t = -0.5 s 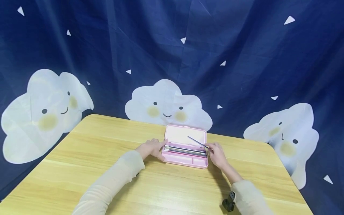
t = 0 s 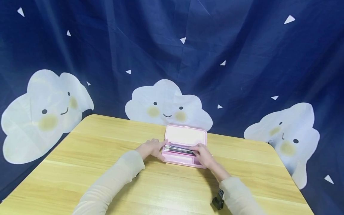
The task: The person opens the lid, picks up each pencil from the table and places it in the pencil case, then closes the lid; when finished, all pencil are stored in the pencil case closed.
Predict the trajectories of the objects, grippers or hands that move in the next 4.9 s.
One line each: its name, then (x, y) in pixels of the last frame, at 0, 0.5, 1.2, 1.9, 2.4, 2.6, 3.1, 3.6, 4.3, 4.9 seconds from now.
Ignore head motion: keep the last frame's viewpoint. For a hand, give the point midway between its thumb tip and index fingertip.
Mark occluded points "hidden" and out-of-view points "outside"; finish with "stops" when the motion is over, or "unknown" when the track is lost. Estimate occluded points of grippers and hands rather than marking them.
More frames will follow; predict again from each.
right hand: (190, 151) (186, 151) (188, 150) (204, 144) (207, 144) (205, 143) (206, 143) (206, 144) (207, 142) (210, 142)

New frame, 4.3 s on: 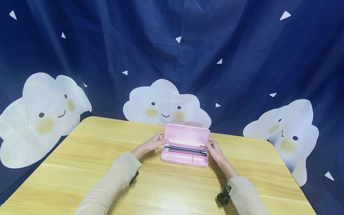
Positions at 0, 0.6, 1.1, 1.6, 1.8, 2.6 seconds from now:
left hand: (166, 138) (164, 136) (164, 142) (163, 148) stops
right hand: (206, 141) (209, 141) (209, 147) (207, 153) (207, 154) (205, 155)

